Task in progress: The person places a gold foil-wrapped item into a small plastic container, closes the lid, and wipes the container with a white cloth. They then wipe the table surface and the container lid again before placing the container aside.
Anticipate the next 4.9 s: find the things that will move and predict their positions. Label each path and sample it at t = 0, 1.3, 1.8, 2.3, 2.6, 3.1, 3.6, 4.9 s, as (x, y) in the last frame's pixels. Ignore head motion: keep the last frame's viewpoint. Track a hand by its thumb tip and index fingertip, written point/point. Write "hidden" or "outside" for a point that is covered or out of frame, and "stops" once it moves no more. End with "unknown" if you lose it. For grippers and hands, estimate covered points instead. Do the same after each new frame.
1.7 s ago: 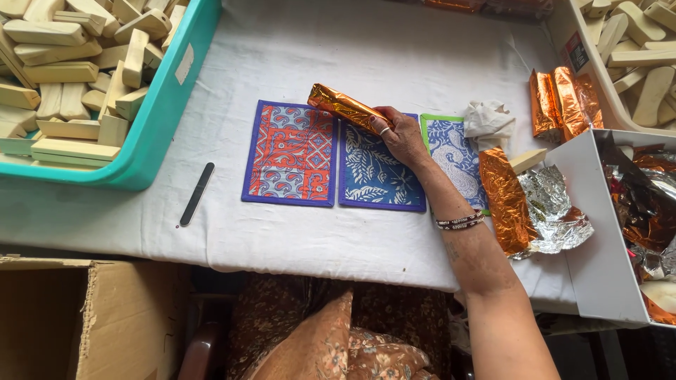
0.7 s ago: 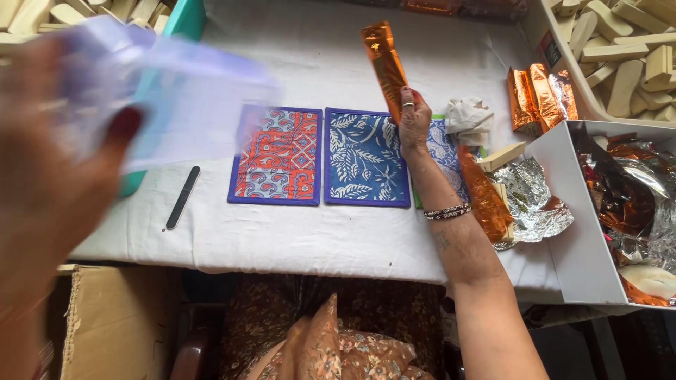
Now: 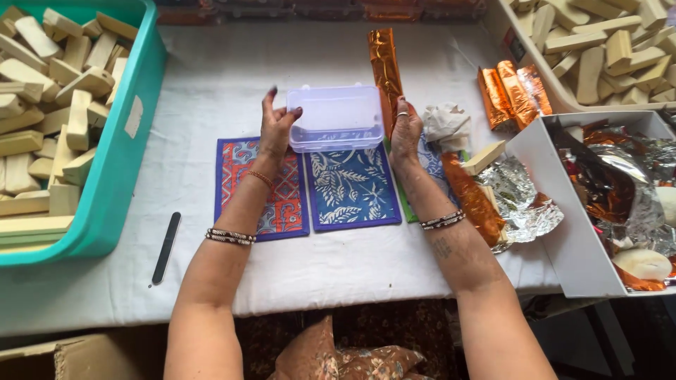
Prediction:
gold foil-wrapped bar: (386, 79) (377, 77) (383, 75) (404, 68) (376, 74) (367, 78) (368, 79) (386, 68)
clear lilac plastic container: (335, 118) (343, 122) (347, 134) (330, 112) (328, 109) (332, 109) (333, 110) (312, 113)
left hand: (295, 103)/(282, 89) (332, 143)/(298, 95) (329, 144)/(319, 104) (325, 125)/(299, 107) (322, 132)/(299, 121) (329, 141)/(317, 121) (336, 147)/(323, 126) (282, 99)/(271, 96)
right hand: (405, 99)/(392, 99) (399, 98)/(387, 98) (405, 96)/(390, 95) (418, 95)/(409, 92) (399, 97)/(389, 94) (394, 98)/(383, 96) (395, 99)/(386, 95) (407, 99)/(401, 91)

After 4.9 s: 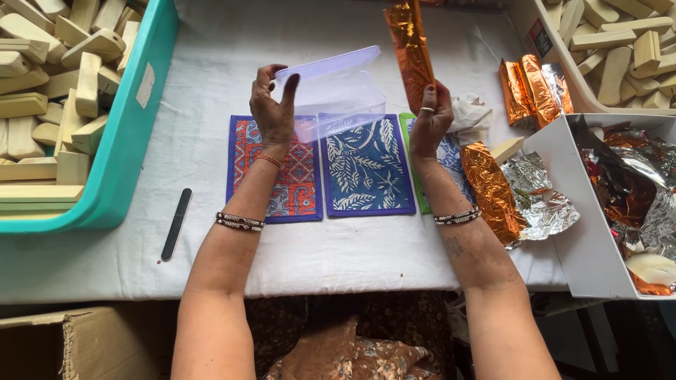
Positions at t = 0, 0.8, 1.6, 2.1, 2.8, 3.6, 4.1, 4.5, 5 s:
gold foil-wrapped bar: (413, 56) (375, 81) (347, 119) (347, 120) (343, 129) (354, 134) stops
clear lilac plastic container: (331, 97) (326, 98) (353, 113) (356, 115) (360, 115) (366, 120) stops
gold foil-wrapped bar: (539, 90) (539, 90) (539, 90) (539, 90) (539, 90) (539, 90) (541, 75) (544, 79) (521, 50)
left hand: (302, 79)/(288, 75) (280, 78)/(281, 78) (310, 87)/(307, 68) (323, 102)/(311, 68) (328, 114)/(316, 70) (315, 101)/(325, 77) (307, 85)/(327, 85) (308, 87)/(324, 86) (341, 119)/(339, 89)
right hand: (432, 90)/(425, 81) (403, 101)/(400, 90) (377, 122)/(372, 113) (368, 119)/(369, 110) (356, 124)/(361, 118) (424, 131)/(417, 128) (528, 97)/(543, 90) (526, 108)/(564, 77) (515, 68)/(534, 58)

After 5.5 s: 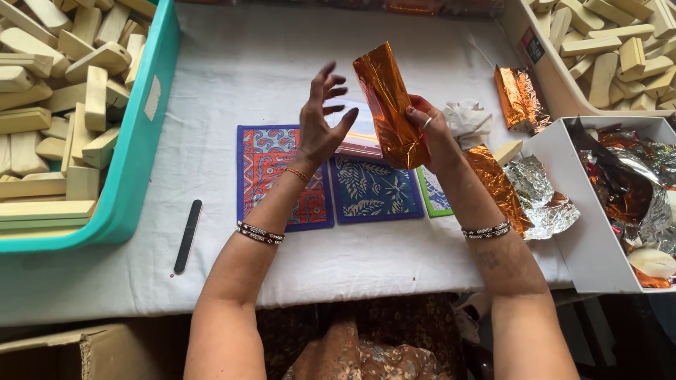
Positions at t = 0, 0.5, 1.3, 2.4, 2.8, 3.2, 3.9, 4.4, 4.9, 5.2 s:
gold foil-wrapped bar: (390, 106) (386, 114) (374, 111) (359, 89) (370, 97) (369, 100) (369, 107) (367, 102) (358, 103) (381, 78)
left hand: (356, 108)/(336, 69) (342, 102)/(353, 70) (365, 114)/(366, 103) (357, 104)/(355, 89) (364, 118)/(358, 94) (363, 109)/(355, 96) (330, 86)/(331, 85) (367, 113)/(364, 91) (360, 104)/(358, 95) (356, 133)/(340, 79)
right hand: (410, 106)/(395, 97) (412, 113)/(388, 105) (410, 109)/(388, 106) (378, 133)/(383, 105) (401, 115)/(391, 103) (399, 115)/(390, 100) (402, 113)/(399, 100) (404, 112)/(399, 99) (376, 134)/(386, 100) (396, 113)/(406, 86)

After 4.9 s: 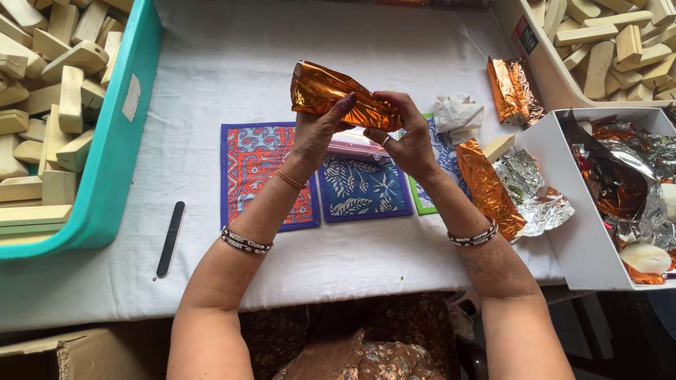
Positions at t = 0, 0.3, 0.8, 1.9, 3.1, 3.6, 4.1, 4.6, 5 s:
clear lilac plastic container: (355, 142) (355, 142) (354, 126) (354, 124) (358, 125) stops
gold foil-wrapped bar: (345, 99) (370, 73) (383, 59) (348, 121) stops
left hand: (349, 101)/(348, 91) (346, 130)/(330, 75) (325, 149)/(330, 112) (315, 90)/(316, 85) (318, 94)/(318, 91) (329, 124)/(319, 91) (322, 124)/(319, 98) (310, 117)/(315, 91) (309, 113)/(319, 93)
right hand: (366, 131)/(376, 96) (386, 110)/(397, 82) (407, 98)/(407, 78) (369, 138)/(368, 111) (408, 109)/(400, 123) (395, 119)/(390, 125) (392, 120)/(388, 117) (400, 117)/(400, 117) (391, 119)/(386, 114)

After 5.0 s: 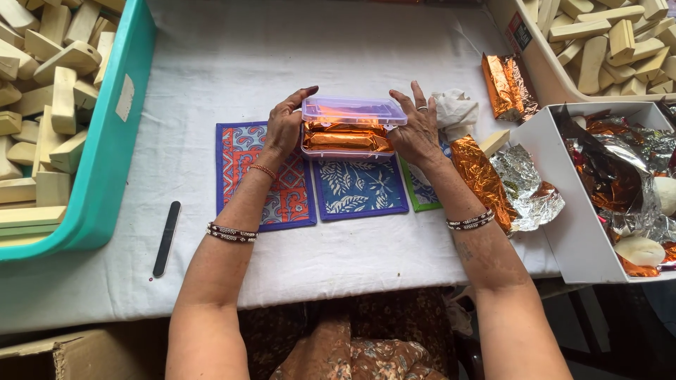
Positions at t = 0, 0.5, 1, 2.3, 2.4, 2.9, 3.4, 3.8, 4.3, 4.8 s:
gold foil-wrapped bar: (348, 139) (348, 139) (349, 139) (358, 125) (360, 125) (341, 141) (341, 132) (387, 117) (348, 134) (350, 133)
clear lilac plastic container: (351, 127) (351, 126) (349, 128) (353, 113) (355, 113) (355, 116) (356, 113) (361, 112) (354, 116) (355, 116)
gold foil-wrapped bar: (346, 121) (349, 118) (349, 118) (349, 105) (351, 105) (325, 115) (349, 103) (372, 99) (343, 111) (343, 112)
crumpled white cloth: (455, 110) (455, 110) (455, 110) (434, 101) (430, 82) (332, 100) (359, 117) (343, 99) (381, 92) (378, 89)
left hand: (304, 112)/(314, 92) (312, 109)/(318, 97) (323, 113)/(305, 96) (331, 116)/(318, 95) (334, 120)/(321, 95) (332, 116)/(324, 100) (335, 120)/(321, 98) (321, 107)/(321, 98) (325, 109)/(321, 101) (318, 105)/(321, 99)
right hand: (387, 116)/(381, 111) (415, 100)/(405, 96) (391, 111)/(394, 115) (432, 107)/(432, 99) (426, 95)/(426, 85) (326, 109)/(324, 85) (350, 135)/(355, 107) (325, 122)/(324, 92) (360, 108)/(366, 83) (357, 103)/(363, 76)

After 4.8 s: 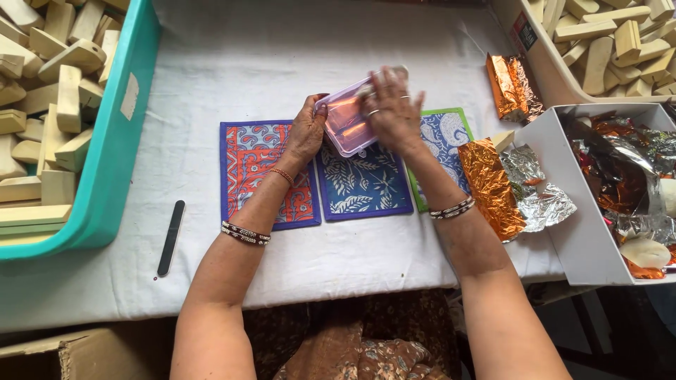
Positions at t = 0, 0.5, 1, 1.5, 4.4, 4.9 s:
clear lilac plastic container: (361, 113) (360, 113) (360, 115) (358, 115) (352, 127) (352, 127)
gold foil-wrapped bar: (350, 109) (355, 104) (346, 108) (351, 108) (345, 122) (345, 122)
left hand: (325, 102)/(327, 96) (346, 117)/(316, 87) (340, 114)/(332, 94) (332, 100)/(322, 80) outside unknown
right hand: (364, 100)/(370, 72) (393, 89)/(401, 74) (357, 99)/(358, 71) (380, 98)/(382, 81) stops

